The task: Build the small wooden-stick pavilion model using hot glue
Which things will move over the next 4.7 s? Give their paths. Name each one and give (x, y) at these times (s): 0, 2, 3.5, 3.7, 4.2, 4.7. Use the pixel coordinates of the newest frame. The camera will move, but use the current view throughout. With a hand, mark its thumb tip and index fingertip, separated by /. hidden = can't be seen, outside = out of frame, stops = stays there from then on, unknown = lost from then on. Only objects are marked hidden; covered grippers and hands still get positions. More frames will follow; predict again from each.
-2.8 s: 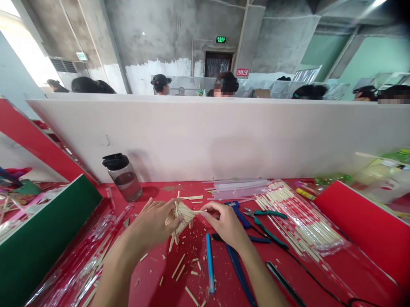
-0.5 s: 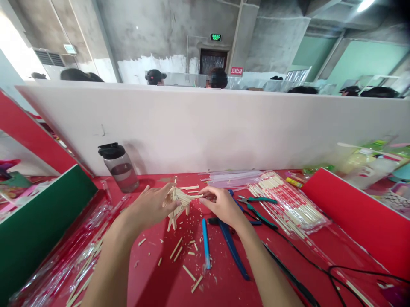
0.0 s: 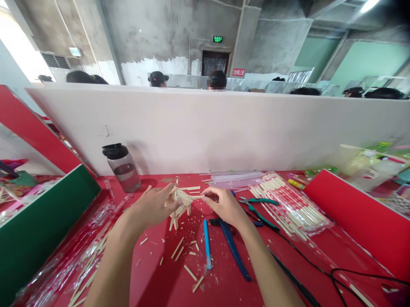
short wooden stick piece: (200, 197) hidden (202, 200) (205, 200) (205, 207) (208, 209)
left hand: (161, 198)/(159, 186) (162, 198)/(160, 184) (178, 199)/(182, 189) (182, 195)/(185, 197) (179, 197)/(180, 202) (184, 201)/(186, 205)
right hand: (186, 195)/(183, 196) outside/(172, 279) (187, 196)/(187, 195) (189, 196)/(188, 196) (188, 202)/(186, 203) (187, 207)/(189, 213)

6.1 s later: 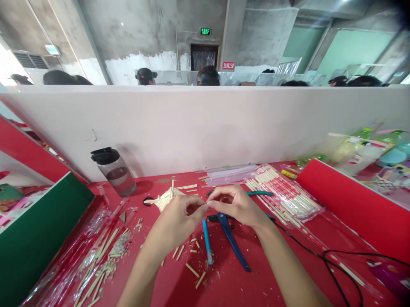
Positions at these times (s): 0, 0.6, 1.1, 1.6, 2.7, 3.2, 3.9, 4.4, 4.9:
blue hot glue gun: (212, 194) (212, 194) (224, 192) (225, 192) (226, 194) (238, 185) (244, 226) (241, 230) (240, 231)
short wooden stick piece: (207, 204) (196, 202) (194, 203) (193, 203) (212, 233) (200, 230) stops
left hand: (187, 203)/(187, 217) (175, 203)/(175, 214) (173, 204)/(172, 214) (171, 204)/(169, 216) (192, 233)/(191, 245) (180, 229)/(179, 239) (175, 235)/(179, 239) (176, 238)/(180, 240) (175, 239)/(180, 241)
right hand: (191, 202)/(190, 204) (188, 218)/(199, 227) (213, 195)/(213, 194) (217, 198)/(218, 194) (213, 197)/(214, 190) (217, 192)/(213, 185) (214, 224)/(208, 223) (212, 230)/(206, 228) (212, 230)/(206, 228)

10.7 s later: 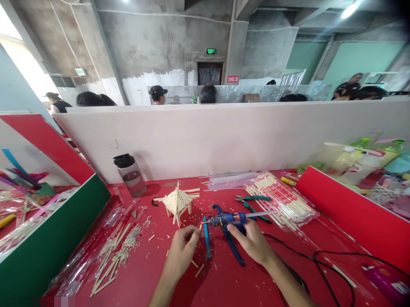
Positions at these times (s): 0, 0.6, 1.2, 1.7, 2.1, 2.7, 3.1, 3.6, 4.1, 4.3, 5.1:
blue hot glue gun: (230, 219) (233, 220) (245, 205) (249, 200) (242, 187) (224, 194) stops
short wooden stick piece: (201, 227) (202, 230) (200, 228) (200, 227) (202, 229) (203, 230) (203, 231) (202, 230) (207, 235) (208, 238) (221, 247)
left hand: (181, 227)/(182, 240) (183, 230)/(181, 243) (180, 228)/(179, 240) (181, 227)/(180, 239) (182, 228)/(181, 240) (182, 230)/(182, 242) (182, 230)/(182, 241) (182, 230)/(182, 241) (186, 233)/(186, 246) (188, 236)/(188, 248) (200, 246)/(201, 258)
right hand: (210, 222)/(205, 219) (215, 222)/(215, 228) (228, 216)/(221, 213) (226, 215)/(222, 205) (219, 193)/(219, 195) (207, 196)/(206, 191) (193, 198)/(192, 198) (183, 196)/(184, 196) (181, 198)/(182, 199) (182, 197)/(182, 198) (173, 214)/(171, 216)

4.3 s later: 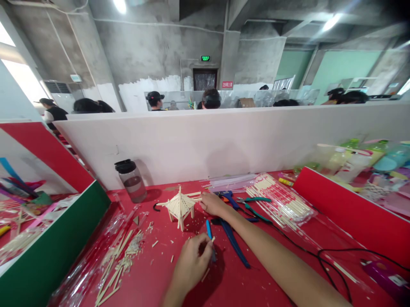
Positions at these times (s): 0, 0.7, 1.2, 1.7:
short wooden stick piece: (213, 240) (226, 248) stops
left hand: (193, 239)/(194, 251) (206, 248)/(208, 260) stops
right hand: (184, 201)/(184, 202) (177, 218)/(174, 220) (178, 219)/(176, 222) (179, 218)/(176, 219)

